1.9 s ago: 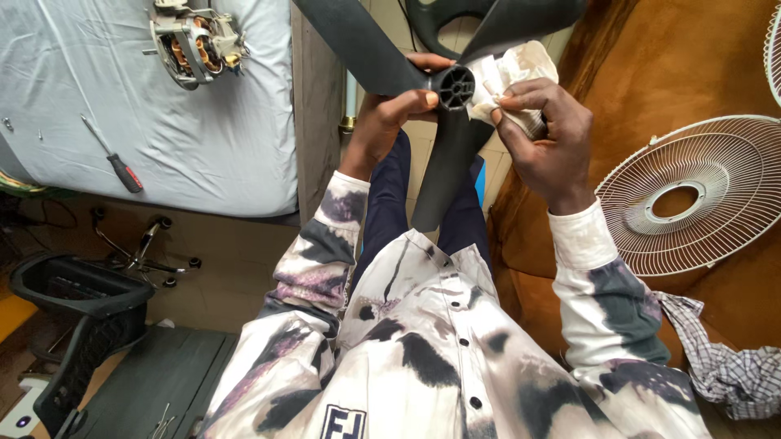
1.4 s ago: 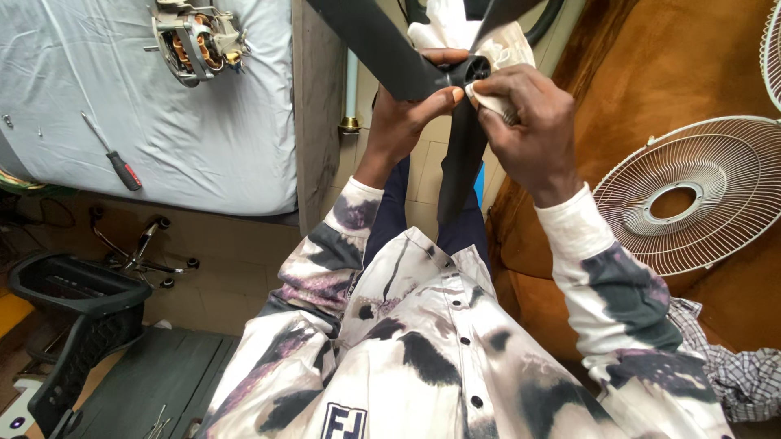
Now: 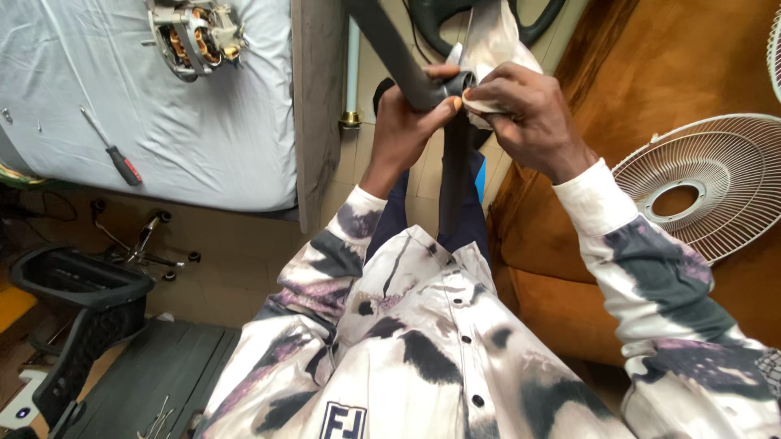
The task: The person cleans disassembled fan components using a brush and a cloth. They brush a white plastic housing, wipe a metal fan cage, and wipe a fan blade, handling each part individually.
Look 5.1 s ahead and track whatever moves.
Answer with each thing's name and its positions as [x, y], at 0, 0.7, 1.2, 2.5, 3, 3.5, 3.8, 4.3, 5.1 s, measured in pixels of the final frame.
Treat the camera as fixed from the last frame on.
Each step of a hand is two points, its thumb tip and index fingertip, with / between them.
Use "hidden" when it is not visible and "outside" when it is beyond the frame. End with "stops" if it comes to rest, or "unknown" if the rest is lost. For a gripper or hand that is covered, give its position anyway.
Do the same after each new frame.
black three-blade fan propeller: [454, 85] [459, 91] [464, 75] [459, 39] [460, 39] [464, 56] [470, 43] [455, 39] [460, 48]
white cleaning cloth: [494, 51] [485, 80] [490, 92] [502, 42] [490, 53] [496, 57] [499, 62] [490, 44] [478, 93]
left hand: [458, 104]/[457, 73] [459, 106]/[468, 71] [460, 100]/[466, 64] [438, 59]/[444, 41] [446, 63]/[443, 34] [464, 80]/[454, 37] [465, 79]/[464, 35] [456, 65]/[445, 27] [453, 78]/[451, 33]
right hand: [480, 107]/[474, 101] [474, 117]/[479, 110] [475, 96]/[483, 91] [482, 75]/[490, 58] [460, 74]/[477, 51] [495, 64]/[487, 72] [492, 61]/[502, 62] [472, 81]/[476, 56] [471, 79]/[475, 69]

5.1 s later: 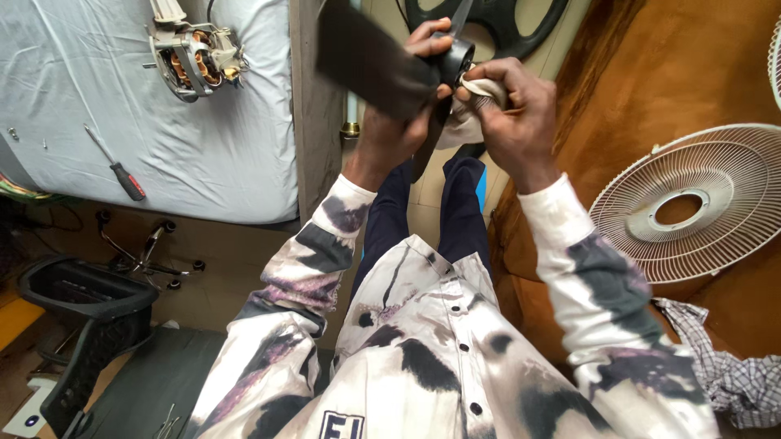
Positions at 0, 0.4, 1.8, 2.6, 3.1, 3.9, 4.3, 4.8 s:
black three-blade fan propeller: [454, 61] [459, 55] [461, 64] [447, 48] [461, 55] [482, 71] stops
white cleaning cloth: [473, 104] [497, 49] [478, 124] [577, 59] [518, 98] [529, 39] [507, 48] [525, 62]
left hand: [448, 89]/[445, 47] [453, 74]/[445, 28] [464, 91]/[456, 42] [415, 65]/[418, 27] [432, 71]/[433, 24] [455, 88]/[460, 46] [459, 93]/[460, 48] [465, 89]/[465, 42]
right hand: [466, 90]/[470, 80] [473, 93]/[477, 84] [491, 82]/[482, 86] [571, 100]/[582, 92] [586, 83]/[587, 61] [531, 76]/[541, 57] [516, 80]/[511, 71] [498, 90]/[512, 72]

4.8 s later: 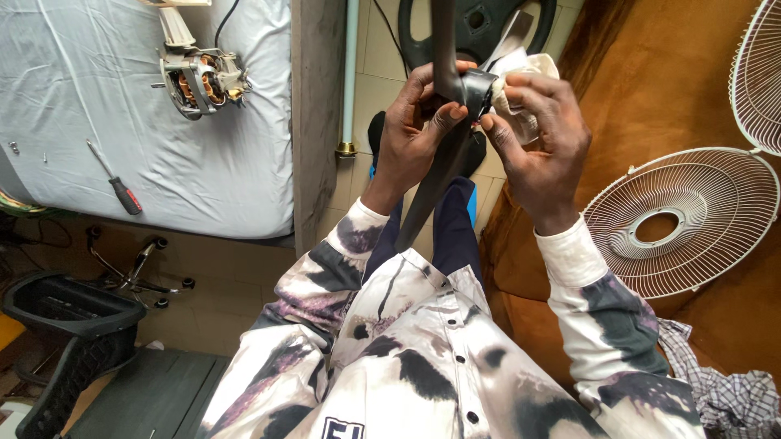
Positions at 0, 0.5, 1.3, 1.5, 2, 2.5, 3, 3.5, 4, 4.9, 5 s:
black three-blade fan propeller: [476, 93] [485, 101] [472, 96] [474, 99] [472, 108] [465, 102] [474, 122] [468, 124] [468, 119] [447, 100] [468, 135]
white cleaning cloth: [519, 88] [513, 78] [504, 80] [487, 84] [500, 105] [495, 87] [511, 96] [501, 102] [501, 142] [551, 106] [536, 79]
left hand: [464, 112]/[464, 70] [471, 115]/[471, 73] [462, 107]/[460, 64] [459, 108]/[459, 67] [464, 122]/[460, 80] [456, 110]/[452, 74] [458, 133]/[463, 94] [457, 127]/[462, 91] [454, 142]/[463, 91] [417, 118]/[433, 78] [430, 150]/[445, 99]
right hand: [494, 113]/[507, 96] [514, 102]/[528, 93] [487, 110]/[497, 93] [496, 112]/[499, 91] [510, 106]/[496, 102] [482, 117]/[487, 92] [502, 123]/[503, 117] [485, 132]/[493, 131] [502, 117]/[510, 117] [559, 108]/[572, 101] [585, 117]/[597, 103]

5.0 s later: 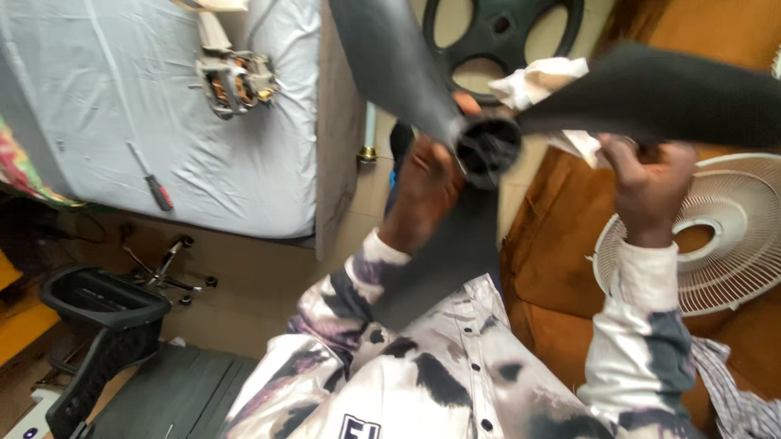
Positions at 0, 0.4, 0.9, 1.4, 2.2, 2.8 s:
black three-blade fan propeller: [487, 146] [488, 113] [431, 114] [433, 130] [475, 101] [503, 112]
white cleaning cloth: [552, 98] [557, 143] [540, 71] [531, 57] stops
red-handled paintbrush: hidden hidden [483, 128] [466, 151] [589, 125] [652, 197]
left hand: [452, 159]/[467, 114] [446, 129]/[455, 99] [417, 118]/[418, 98] [421, 135]/[424, 120] [462, 113]/[469, 83] [489, 137]/[493, 84]
right hand: [601, 135]/[613, 122] [610, 147]/[625, 143] [563, 89]/[564, 80] [481, 161]/[487, 146] [620, 115]/[615, 112] [641, 148]/[658, 135]

